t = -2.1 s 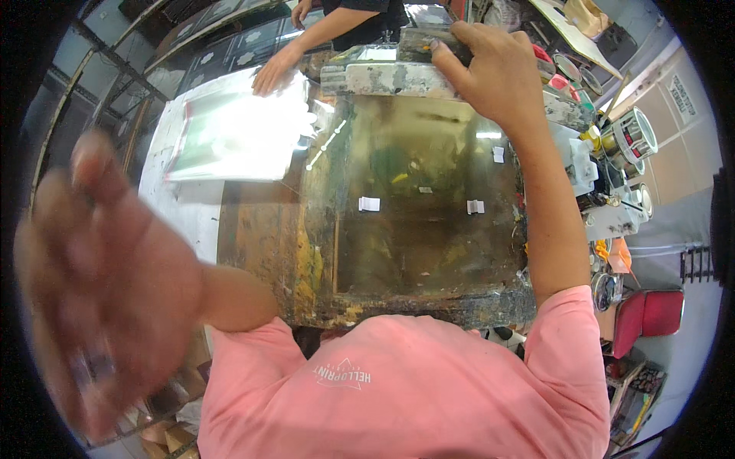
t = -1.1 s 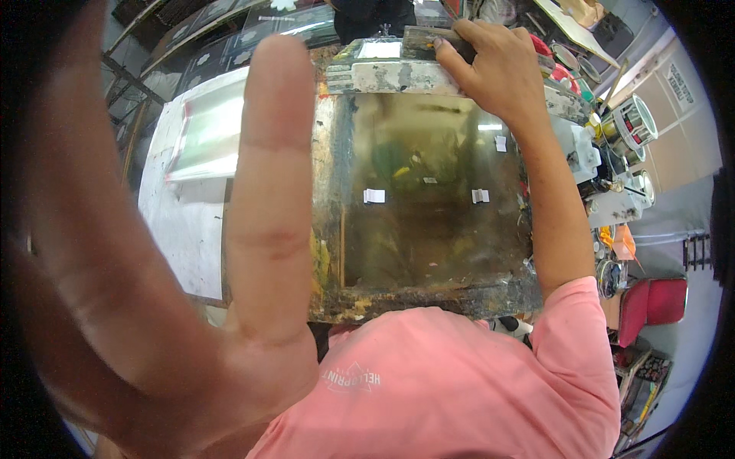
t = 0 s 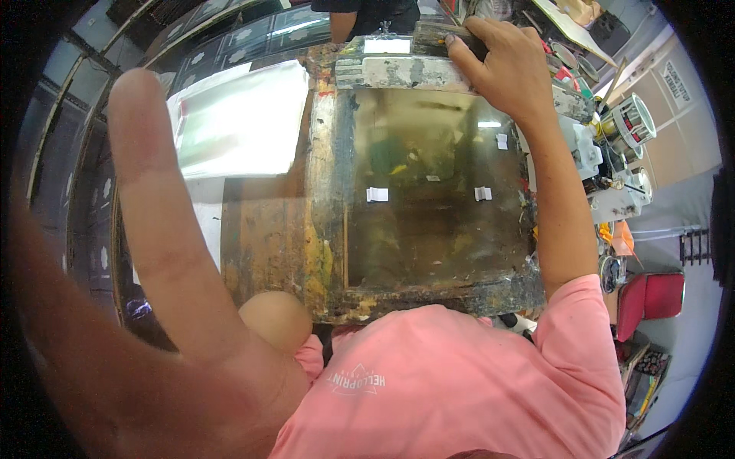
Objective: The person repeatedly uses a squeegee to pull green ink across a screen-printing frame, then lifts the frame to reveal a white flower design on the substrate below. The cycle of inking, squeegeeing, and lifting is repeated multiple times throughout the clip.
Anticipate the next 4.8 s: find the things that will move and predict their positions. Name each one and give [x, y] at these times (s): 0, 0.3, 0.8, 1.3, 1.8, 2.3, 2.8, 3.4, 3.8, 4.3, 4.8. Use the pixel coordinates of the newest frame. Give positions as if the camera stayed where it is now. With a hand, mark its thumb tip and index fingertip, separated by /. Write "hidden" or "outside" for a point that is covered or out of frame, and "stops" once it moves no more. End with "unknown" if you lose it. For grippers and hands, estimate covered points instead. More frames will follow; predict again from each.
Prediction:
wooden squeegee: [455, 41] [454, 37] [454, 28] [455, 15] hidden hidden hidden hidden hidden hidden [450, 41]
hinged screen-printing frame: [450, 70] [449, 65] [442, 53] [443, 39] [469, 48] [469, 37] [449, 41] [463, 43] [460, 42] [447, 39] [446, 68]
clear plastic sheet: hidden hidden [235, 126] [237, 121] [373, 121] [424, 123] [418, 136] stops
left hand: [151, 259]/[87, 174] [188, 421]/[90, 392] [259, 123]/[254, 128] [264, 127]/[263, 126] [446, 182]/[419, 146] [490, 218]/[469, 159] [494, 218]/[472, 161] [491, 218]/[474, 167] [490, 217]/[475, 168] [492, 215]/[480, 170] [381, 147]/[344, 116]
right hand: [452, 43]/[468, 27] [452, 41]/[466, 23] [453, 27]/[468, 14] [454, 15]/[471, 7] [446, 9]/[468, 14] outside/[468, 7] outside/[467, 5] outside/[466, 8] [447, 1]/[470, 8] [449, 3]/[474, 12] [449, 39]/[471, 10]

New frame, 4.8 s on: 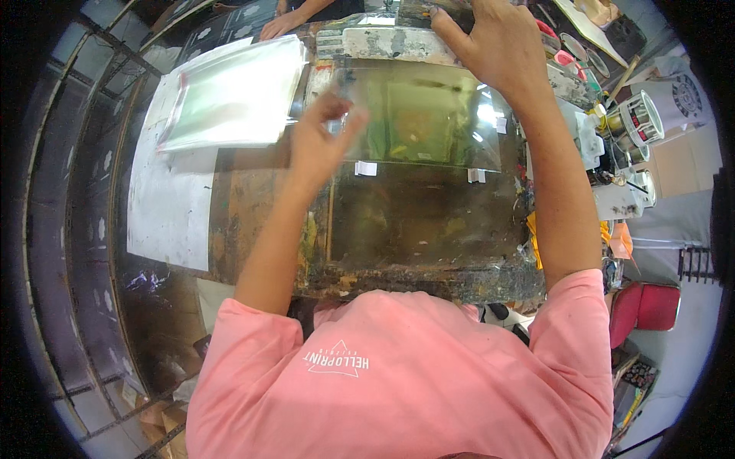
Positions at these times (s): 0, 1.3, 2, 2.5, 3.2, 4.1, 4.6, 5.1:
wooden squeegee: [442, 16] hidden [446, 121] [436, 156] [428, 63] [466, 37] outside [449, 2]
hinged screen-printing frame: [436, 44] [449, 22] [435, 94] [430, 104] [428, 107] [455, 65] [460, 31] [436, 30]
clear plastic sheet: [413, 117] [415, 122] hidden hidden hidden [440, 110] [431, 109] [424, 108]
left hand: [369, 122]/[336, 91] [472, 214]/[464, 161] [386, 162]/[350, 126] [382, 200]/[347, 149] [384, 197]/[340, 143] [383, 139]/[334, 102] [384, 156]/[362, 130] [355, 119]/[344, 90]
right hand: [440, 14]/outside outside [429, 124]/[443, 117] [423, 171]/[424, 147] [411, 67]/[420, 60] [435, 30]/[459, 25] outside/[472, 1] outside

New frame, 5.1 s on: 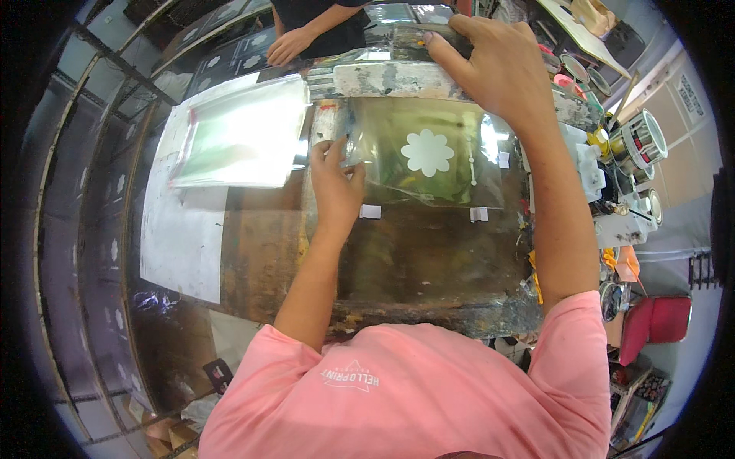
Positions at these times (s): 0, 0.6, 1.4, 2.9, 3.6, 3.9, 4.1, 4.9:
wooden squeegee: [442, 45] [439, 23] [442, 35] hidden [446, 172] [439, 207] [439, 161] [444, 162]
hinged screen-printing frame: [431, 76] [429, 57] [432, 67] [458, 66] [436, 141] stops
clear plastic sheet: [423, 154] [296, 133] [241, 88] hidden hidden hidden hidden hidden
clear plastic sheet: hidden hidden [238, 142] [422, 159] hidden hidden hidden hidden
left hand: [358, 162]/[346, 134] [220, 131]/[206, 114] [300, 175]/[289, 166] [497, 245]/[478, 184] [388, 210]/[357, 172] [385, 234]/[352, 193] [386, 237]/[354, 194] [386, 232]/[347, 186]
right hand: [429, 40]/[456, 32] [433, 22]/[452, 11] [439, 37]/[460, 26] [434, 22]/[466, 36] [428, 178]/[440, 162] [419, 221]/[433, 207] [418, 173]/[429, 159] [422, 172]/[438, 161]

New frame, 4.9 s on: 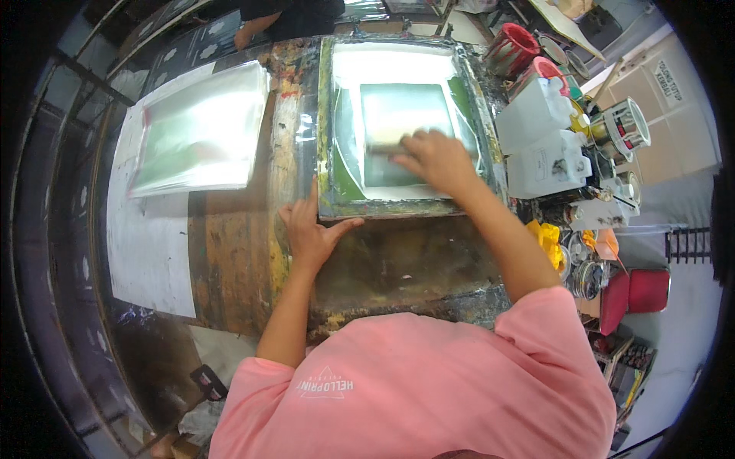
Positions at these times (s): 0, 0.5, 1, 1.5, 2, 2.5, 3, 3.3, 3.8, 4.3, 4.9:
wooden squeegee: [418, 148] [445, 88] [439, 60] [432, 30] [424, 2] [425, 10] [429, 15] hidden hidden hidden [418, 191]
hinged screen-printing frame: [408, 126] [435, 104] [424, 39] [421, 49] [409, 36] [409, 44] [410, 51] [431, 43] [443, 45] [440, 46] [407, 128]
clear plastic sheet: hidden [400, 150] [400, 150] [403, 149] [266, 105] [191, 43] [191, 43] [191, 43] hidden hidden hidden
clear plastic sheet: hidden hidden hidden hidden hidden hidden [193, 137] [324, 136] [397, 145] [400, 147] hidden
left hand: [359, 225]/[314, 179] [340, 144]/[285, 112] [369, 225]/[317, 182] [360, 157]/[336, 135] [189, 121]/[181, 105] [221, 152]/[202, 138] [224, 130]/[221, 133] [394, 184]/[370, 155] [453, 232]/[433, 168] [452, 233]/[435, 175] [361, 220]/[320, 177]
right hand: [394, 160]/[411, 147] [413, 96]/[435, 81] outside/[456, 14] [422, 13]/[458, 24] [422, 3]/outside [424, 12]/[446, 2] [419, 16]/outside [417, 3]/[451, 13] outside/[448, 9] outside/[450, 11] [401, 197]/[410, 182]

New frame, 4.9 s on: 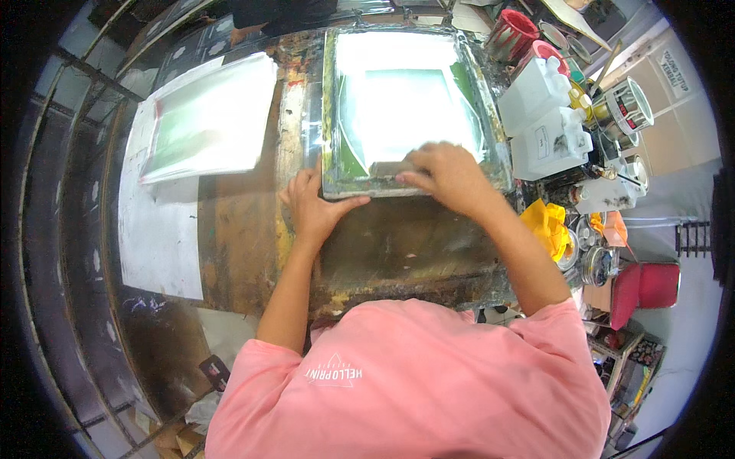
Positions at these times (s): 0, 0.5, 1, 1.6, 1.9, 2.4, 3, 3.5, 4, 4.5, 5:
wooden squeegee: [421, 170] [410, 93] [409, 82] [439, 105] [430, 13] outside outside [415, 3] [414, 2] outside hidden
hinged screen-printing frame: [409, 110] [406, 114] [406, 111] [427, 91] [427, 42] [407, 21] [402, 31] [406, 32] [403, 32] [417, 22] [427, 24]
clear plastic sheet: hidden hidden hidden [401, 165] [401, 165] [398, 103] [234, 108] [183, 76] [183, 76] hidden hidden
clear plastic sheet: hidden hidden hidden hidden hidden hidden hidden [210, 123] [207, 122] [319, 117] [395, 130]
left hand: [366, 201]/[326, 159] [365, 213]/[327, 166] [365, 211]/[322, 164] [353, 152]/[305, 120] [368, 190]/[321, 154] [338, 117]/[313, 95] [185, 124]/[163, 121] [230, 141]/[217, 142] [216, 125]/[208, 131] [401, 176]/[373, 140] [459, 216]/[435, 154]
right hand: [404, 176]/[414, 162] [386, 104]/[395, 91] [386, 92]/[394, 81] [405, 120]/[426, 106] [400, 10]/[433, 10] outside [411, 4]/outside [410, 6]/outside [406, 2]/outside outside outside

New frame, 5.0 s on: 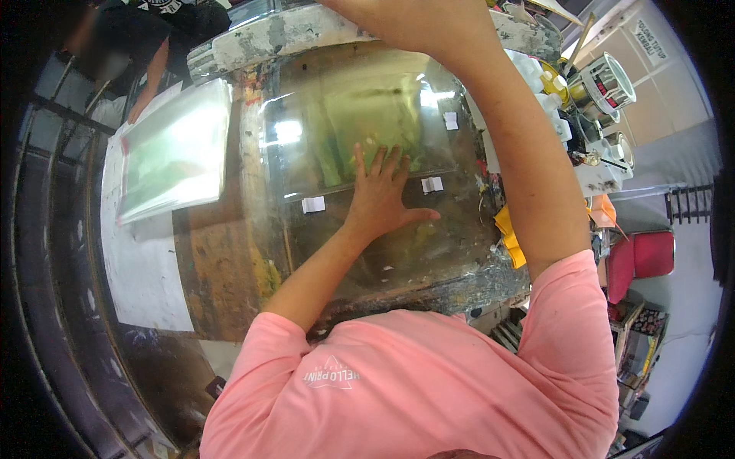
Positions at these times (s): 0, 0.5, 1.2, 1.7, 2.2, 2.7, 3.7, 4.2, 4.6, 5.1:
wooden squeegee: hidden hidden [383, 154] [378, 123] [364, 75] [393, 150] [352, 1] [358, 18] [361, 23] [365, 31]
hinged screen-printing frame: [367, 25] [367, 28] [366, 115] [370, 119] [370, 118] [372, 105] [339, 30] [341, 47] [345, 53] [362, 58]
clear plastic sheet: [358, 138] [360, 138] hidden hidden hidden hidden [248, 124] [167, 150] [84, 129] [84, 129]
left hand: [435, 219]/[403, 157] [436, 219]/[409, 159] [329, 201]/[285, 163] [336, 227]/[295, 191] [335, 223]/[285, 181] [310, 182]/[267, 156] [240, 149]/[218, 129] [156, 167]/[138, 160] [212, 173]/[199, 171] [191, 157]/[186, 160]
right hand: outside outside [365, 164]/[377, 140] [356, 140]/[361, 121] [345, 85]/[354, 74] [365, 157]/[382, 130] outside [344, 19]/[375, 9] [344, 27]/[377, 17] [342, 34]/[371, 18]

